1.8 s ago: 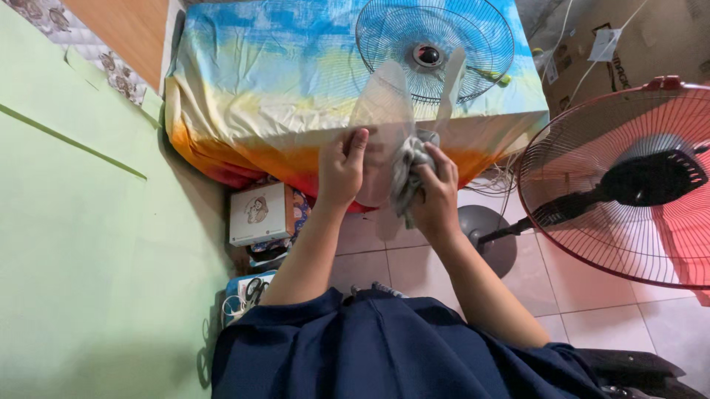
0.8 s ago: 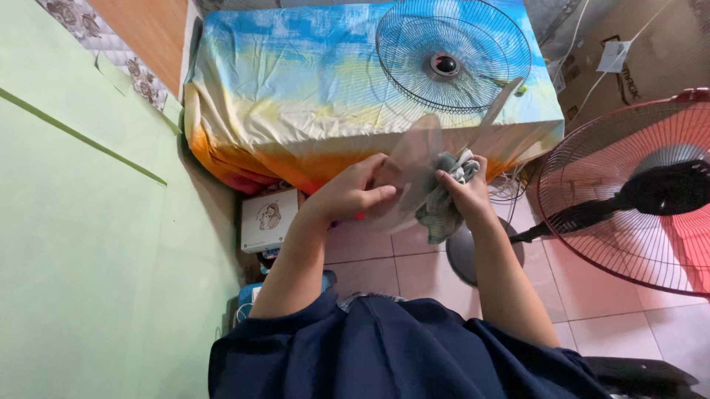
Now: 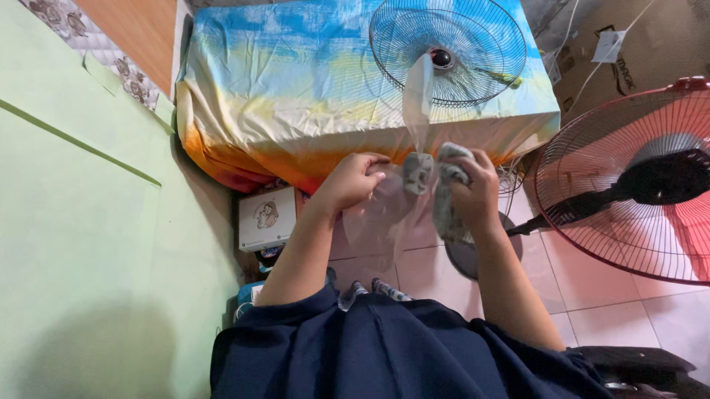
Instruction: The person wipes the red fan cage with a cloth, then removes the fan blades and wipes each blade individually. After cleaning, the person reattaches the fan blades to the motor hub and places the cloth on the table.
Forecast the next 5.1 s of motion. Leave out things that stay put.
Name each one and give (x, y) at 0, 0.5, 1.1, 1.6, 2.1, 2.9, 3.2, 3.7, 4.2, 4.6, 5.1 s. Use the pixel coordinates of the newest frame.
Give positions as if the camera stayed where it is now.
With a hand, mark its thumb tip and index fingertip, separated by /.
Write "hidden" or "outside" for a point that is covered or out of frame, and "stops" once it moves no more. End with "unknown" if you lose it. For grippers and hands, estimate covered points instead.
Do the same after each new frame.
translucent plastic fan blade: (410, 177) (414, 189) (410, 190) (412, 160) (430, 169) (444, 196) (447, 192) (478, 148) (496, 162) (481, 181) (475, 162)
grey cleaning cloth: (450, 186) (440, 186) (444, 191) (421, 169) (416, 169) (475, 168) (475, 160) (467, 177) (498, 162) (505, 168) (472, 168)
left hand: (385, 176)/(392, 159) (384, 195)/(403, 179) (366, 195)/(378, 174) (393, 149)/(418, 143) (392, 142)/(427, 147) (428, 176)/(438, 158) (438, 168)/(445, 163) (433, 149)/(435, 147) (464, 156)/(463, 153) (459, 169)/(456, 166) (447, 155)/(447, 154)
right hand: (448, 176)/(443, 155) (422, 186)/(448, 153) (437, 182)/(450, 161) (404, 179)/(441, 155) (411, 180)/(418, 163) (499, 119)/(508, 109) (476, 141)/(494, 121) (462, 206)/(458, 181) (485, 192)/(515, 150) (519, 181)/(518, 153) (463, 204)/(483, 175)

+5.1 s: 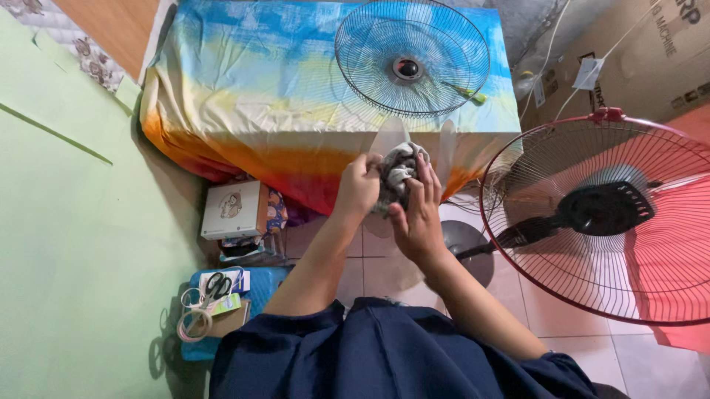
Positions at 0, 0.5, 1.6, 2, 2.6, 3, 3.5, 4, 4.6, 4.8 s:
translucent plastic fan blade: (408, 166) (402, 165) (380, 160) (373, 157) (377, 152) (389, 155) (359, 144) (363, 160) (377, 164) (402, 202)
grey cleaning cloth: (399, 171) (366, 177) (370, 154) (403, 141) (417, 154) (428, 152) (364, 175) (384, 172) (387, 156) (446, 152)
left hand: (380, 157)/(383, 156) (361, 134)/(371, 133) (341, 151)/(346, 140) (334, 145)/(342, 135) (319, 143)/(330, 132) (335, 168)/(344, 156) (301, 108)/(316, 99) (321, 113)/(338, 106) (372, 138)/(386, 127) (410, 160)/(423, 154)
right hand: (390, 206)/(408, 178) (358, 209)/(362, 188) (361, 176)/(384, 154) (392, 152)/(416, 140) (407, 162)/(433, 144) (399, 166)/(429, 146) (351, 192)/(381, 159) (387, 175)/(391, 168) (375, 178)/(391, 157) (442, 151)/(462, 131)

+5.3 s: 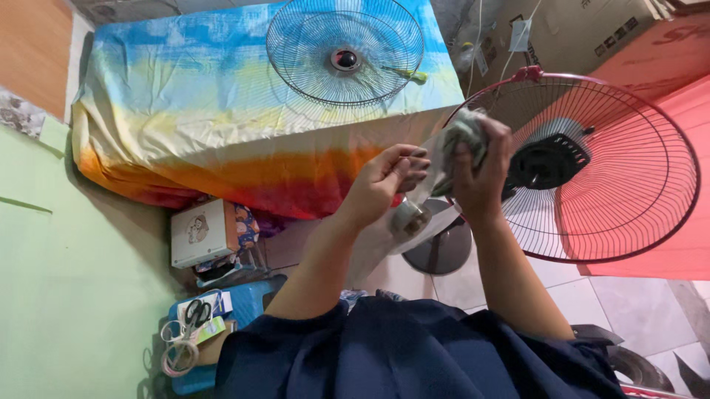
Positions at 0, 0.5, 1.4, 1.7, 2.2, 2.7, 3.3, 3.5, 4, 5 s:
translucent plastic fan blade: (408, 211) (435, 220) (386, 159) (338, 148) (274, 135) (284, 192) (308, 163) (311, 166) (320, 193) (401, 175)
grey cleaning cloth: (461, 144) (481, 142) (372, 167) (367, 156) (301, 171) (361, 161) (319, 165) (340, 157) (369, 122) (427, 140)
left hand: (408, 161)/(422, 154) (412, 171)/(431, 160) (328, 147)/(341, 148) (270, 140)/(288, 142) (235, 138)/(215, 120) (253, 152)/(188, 116) (261, 138)/(265, 137) (263, 142)/(267, 138) (284, 150)/(291, 145) (360, 139)/(364, 139)
right hand: (463, 140)/(479, 116) (499, 126)/(509, 104) (365, 184)/(380, 155) (361, 147)/(366, 124) (271, 196)/(268, 152) (326, 148)/(326, 129) (291, 161)/(294, 144) (313, 148)/(315, 128) (324, 120)/(344, 95) (405, 145)/(421, 121)

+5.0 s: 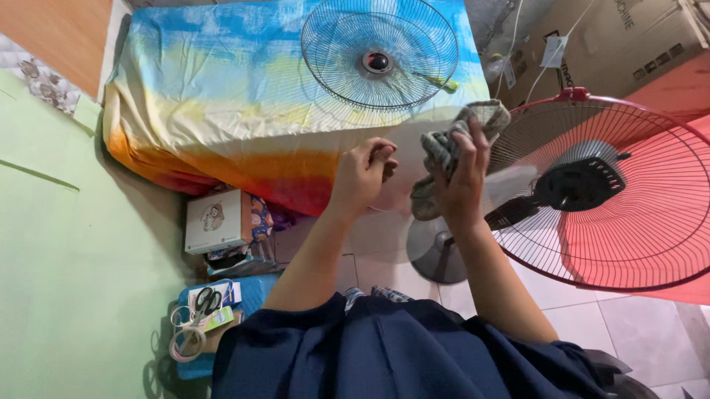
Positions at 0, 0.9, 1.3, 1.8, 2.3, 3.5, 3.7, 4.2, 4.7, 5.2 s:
translucent plastic fan blade: (427, 188) (328, 98) (302, 72) (353, 83) (411, 149) (462, 246) (469, 246) (462, 246) (475, 252) (481, 242)
grey cleaning cloth: (453, 153) (413, 103) (374, 101) (361, 99) stops
left hand: (389, 148)/(392, 149) (244, 77)/(246, 81) (219, 50)/(218, 53) (272, 47)/(248, 31) (392, 90)/(369, 33) (435, 205)/(451, 209) (433, 204)/(447, 208) (403, 218)/(424, 209) (438, 230)/(463, 229) (449, 226)/(451, 227)
right hand: (434, 158)/(455, 137) (400, 109)/(411, 86) (340, 88)/(348, 78) (366, 85)/(372, 86) (423, 152)/(427, 141) (494, 272)/(493, 270) (476, 273)/(484, 251) (461, 263)/(465, 261) (476, 271)/(479, 265) (478, 343)/(510, 297)

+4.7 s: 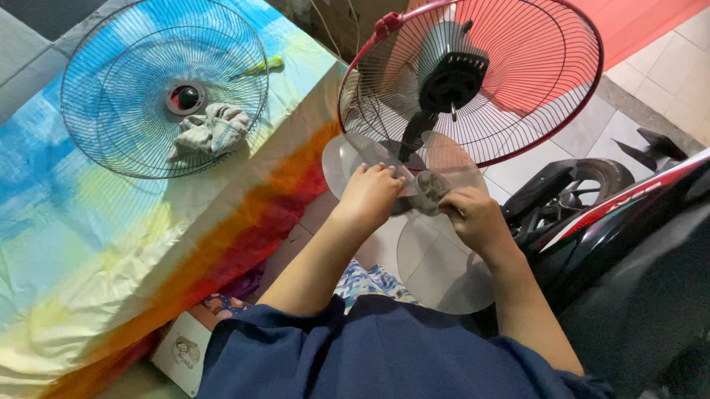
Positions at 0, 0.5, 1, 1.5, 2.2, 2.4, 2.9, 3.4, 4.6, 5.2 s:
translucent plastic fan blade: (428, 193) (427, 184) (437, 173) (450, 146) (452, 148) (452, 151) (452, 150) (447, 151) (451, 155) (450, 163)
left hand: (383, 199)/(403, 180) (389, 187)/(391, 185) (404, 170)/(406, 166) (415, 145)/(417, 145) (417, 149)/(419, 146) (416, 155)/(418, 152) (419, 153)/(419, 152) (411, 146)/(414, 143) (432, 141)/(431, 138) (402, 68)/(413, 39)
right hand: (442, 209)/(441, 202) (495, 281)/(487, 215) (546, 209)/(511, 182) (569, 152)/(530, 135) (573, 153)/(534, 136) (570, 167)/(531, 147) (559, 168)/(532, 146) (542, 143)/(575, 144) (426, 175)/(465, 154) (433, 180)/(470, 162)

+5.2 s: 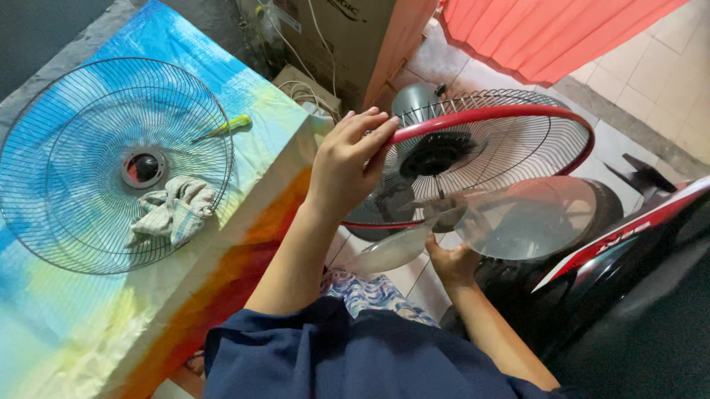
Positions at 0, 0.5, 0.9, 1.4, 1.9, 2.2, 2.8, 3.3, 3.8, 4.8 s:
translucent plastic fan blade: (446, 214) (448, 214) (449, 215) (441, 197) (436, 184) (438, 183) (438, 181) (433, 177) (433, 177) hidden
grey cleaning cloth: (175, 209) (175, 209) (175, 209) (175, 209) (175, 209) (175, 209) (175, 209) (175, 209) (175, 209) (226, 179)
left hand: (387, 143)/(397, 116) (388, 163)/(399, 137) (386, 170)/(399, 143) (384, 177)/(397, 148) (375, 168)/(390, 136) (386, 166)/(388, 118) (429, 190)/(420, 189) (397, 189)/(388, 192) (212, 194)/(206, 198) (195, 173)/(181, 167)
right hand: (429, 231)/(468, 216) (432, 226)/(468, 212) (427, 230)/(467, 218) (421, 212)/(455, 193) (420, 198)/(458, 183) (423, 199)/(462, 177) (452, 195)/(457, 186) (435, 196)/(439, 196) (275, 186)/(262, 178) (236, 163)/(244, 157)

